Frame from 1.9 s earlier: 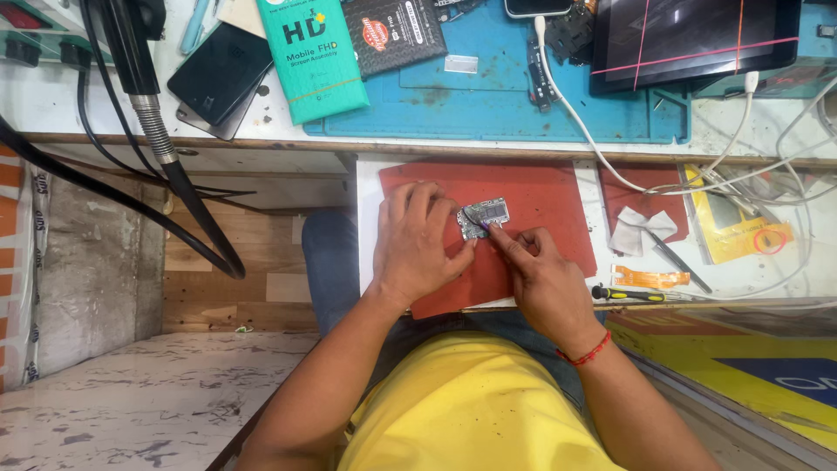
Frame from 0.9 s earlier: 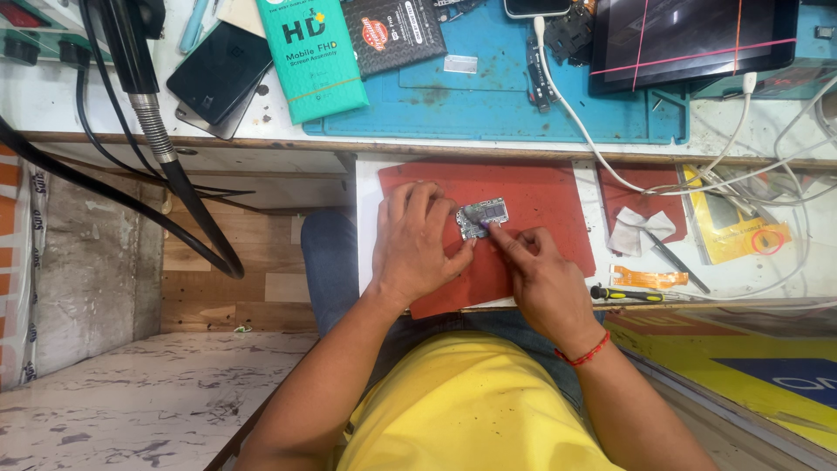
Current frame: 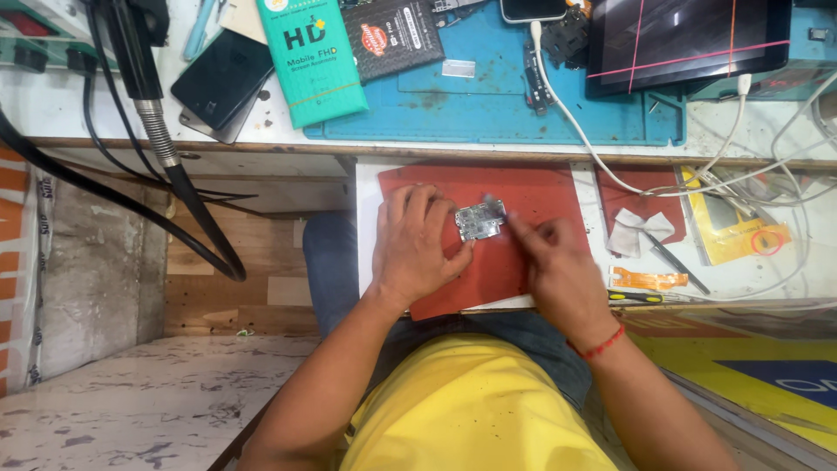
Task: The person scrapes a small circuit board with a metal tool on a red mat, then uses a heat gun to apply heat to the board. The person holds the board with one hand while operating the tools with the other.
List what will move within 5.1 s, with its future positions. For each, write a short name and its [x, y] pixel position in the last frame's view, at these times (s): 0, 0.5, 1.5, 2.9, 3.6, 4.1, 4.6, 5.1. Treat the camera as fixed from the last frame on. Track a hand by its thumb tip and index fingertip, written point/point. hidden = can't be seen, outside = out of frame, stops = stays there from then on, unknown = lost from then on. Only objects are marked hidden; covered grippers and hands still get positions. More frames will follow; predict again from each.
small brush-like scraping tool: [502, 215] [498, 208] [482, 244] [479, 234] [483, 234] [503, 226] [496, 222] [479, 231]
right hand: [536, 257]/[511, 216] [529, 256]/[504, 213] [527, 281]/[494, 241] [520, 268]/[485, 224] [526, 266]/[494, 230] [526, 258]/[503, 213] [526, 262]/[501, 218] [528, 272]/[488, 228]

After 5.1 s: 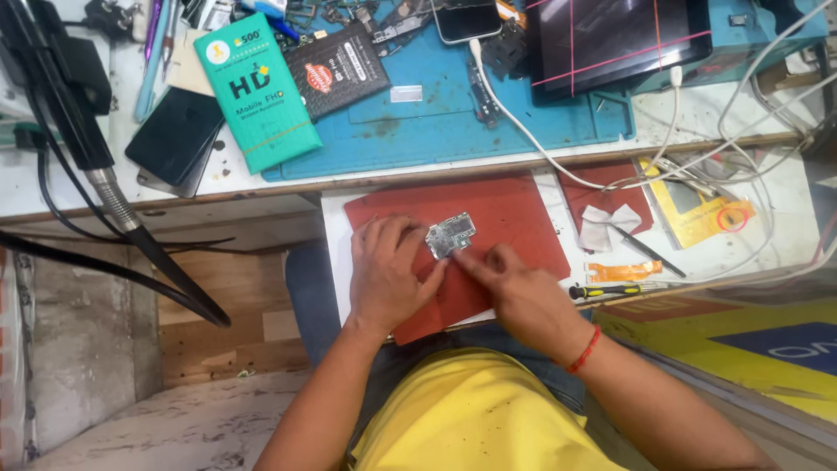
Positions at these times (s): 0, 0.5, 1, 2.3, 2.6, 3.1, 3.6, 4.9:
small brush-like scraping tool: [451, 251] [467, 244] [472, 231] [449, 254] [461, 245] [459, 241] [467, 224] [454, 243]
right hand: [505, 285]/[460, 247] [506, 279]/[472, 239] [503, 277]/[476, 242] [497, 284]/[455, 247] [505, 280]/[466, 242] [497, 276]/[464, 243] [502, 280]/[467, 247] [501, 273]/[464, 236]

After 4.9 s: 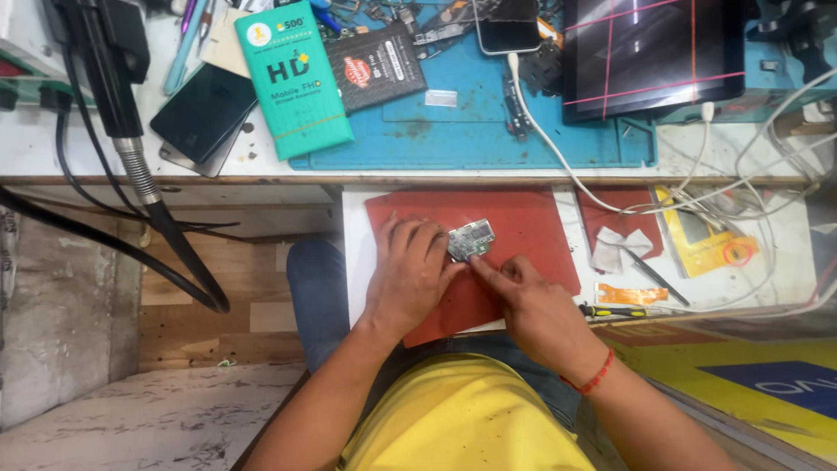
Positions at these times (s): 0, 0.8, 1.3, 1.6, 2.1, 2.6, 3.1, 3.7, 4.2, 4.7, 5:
small brush-like scraping tool: [466, 255] [487, 222] [450, 242] [461, 262] [458, 252] [468, 250] [482, 237] [460, 246] [462, 239] [461, 246] [471, 261]
left hand: [458, 268]/[443, 236] [458, 271]/[440, 234] [453, 269]/[440, 227] [457, 269]/[441, 229] [456, 266]/[439, 230] [456, 266]/[438, 232] [457, 268]/[441, 234] [456, 266]/[438, 227] stops
right hand: [511, 289]/[477, 249] [516, 277]/[488, 236] [499, 285]/[463, 246] [514, 292]/[480, 255] [504, 279]/[472, 241] [507, 281]/[477, 241] [511, 282]/[479, 243] [507, 276]/[474, 238] [503, 278]/[469, 241] [499, 277]/[468, 236] [502, 289]/[470, 245]

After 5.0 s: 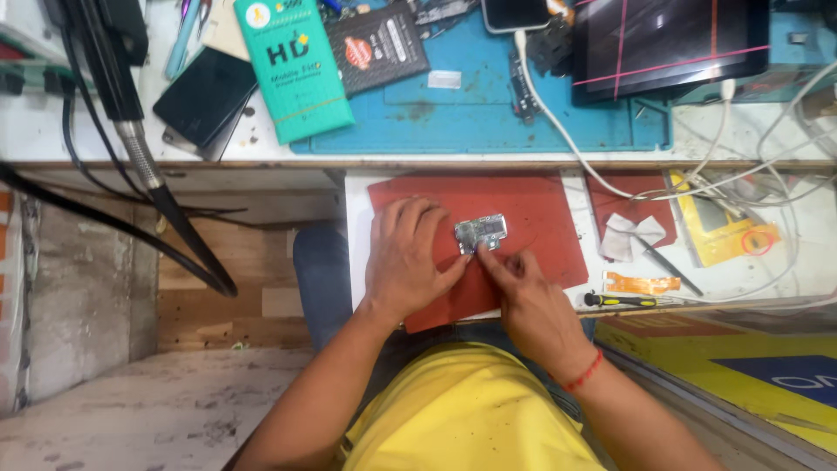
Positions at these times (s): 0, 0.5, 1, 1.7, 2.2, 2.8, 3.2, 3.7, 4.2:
small circuit board: [481, 233] [479, 233] [481, 232] [476, 232] [462, 222] stops
small brush-like scraping tool: [475, 245] [476, 244] [483, 245] [475, 245] [466, 241] [469, 222] [474, 210] [482, 233] [475, 219]
left hand: [463, 255]/[444, 204] [463, 253]/[445, 208] [468, 256]/[451, 211] [464, 255]/[446, 215] [452, 251]/[427, 206] [451, 247]/[434, 211] stops
right hand: [507, 274]/[474, 229] [513, 275]/[481, 232] [519, 274]/[491, 231] [519, 281]/[488, 241] [510, 274]/[475, 231] [516, 264]/[482, 216] stops

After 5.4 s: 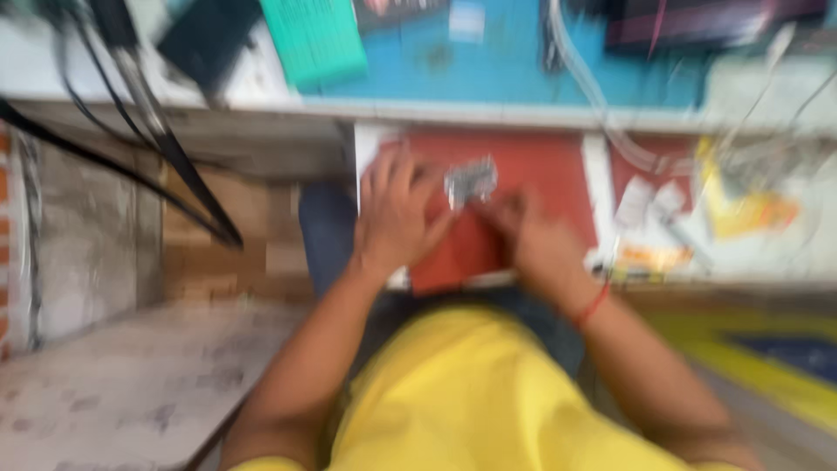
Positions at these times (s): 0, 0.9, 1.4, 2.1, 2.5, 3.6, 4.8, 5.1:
small brush-like scraping tool: [469, 200] [492, 166] [489, 174] [494, 168] [473, 193] [470, 194] [464, 202] [474, 192]
left hand: [454, 224]/[444, 181] [463, 217]/[432, 178] stops
right hand: [514, 235]/[481, 197] [519, 229]/[493, 185] [512, 219]/[490, 180] [519, 223]/[497, 182] [513, 228]/[487, 186] [516, 230]/[487, 190] [517, 231]/[483, 192] [508, 223]/[479, 186]

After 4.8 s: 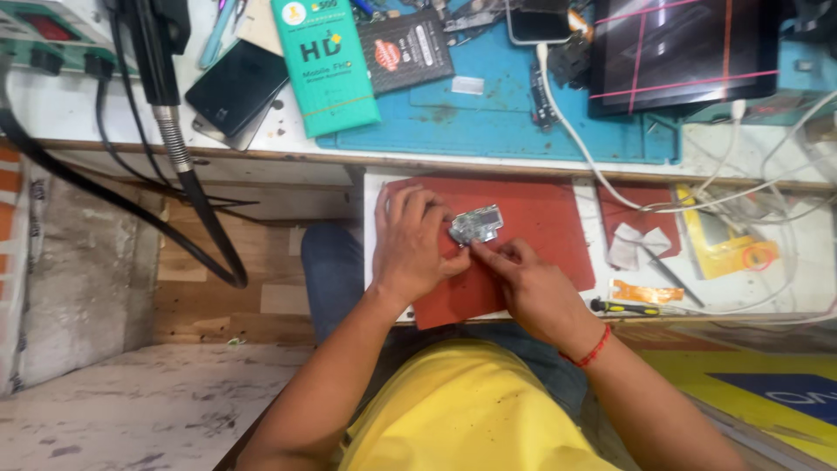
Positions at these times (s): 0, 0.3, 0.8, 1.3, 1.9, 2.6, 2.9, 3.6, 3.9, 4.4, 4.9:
small brush-like scraping tool: [467, 239] [476, 231] [491, 210] [475, 209] [492, 224] [491, 221] [484, 215] [493, 222] [501, 227] [505, 217] [493, 223]
right hand: [517, 268]/[485, 231] [509, 261]/[481, 226] [525, 262]/[494, 223] [507, 273]/[486, 229] [523, 270]/[500, 228] [516, 268]/[496, 222] [515, 270]/[495, 227] [524, 265]/[503, 224] [529, 262]/[507, 218] [538, 265]/[515, 222] [530, 263]/[503, 221]

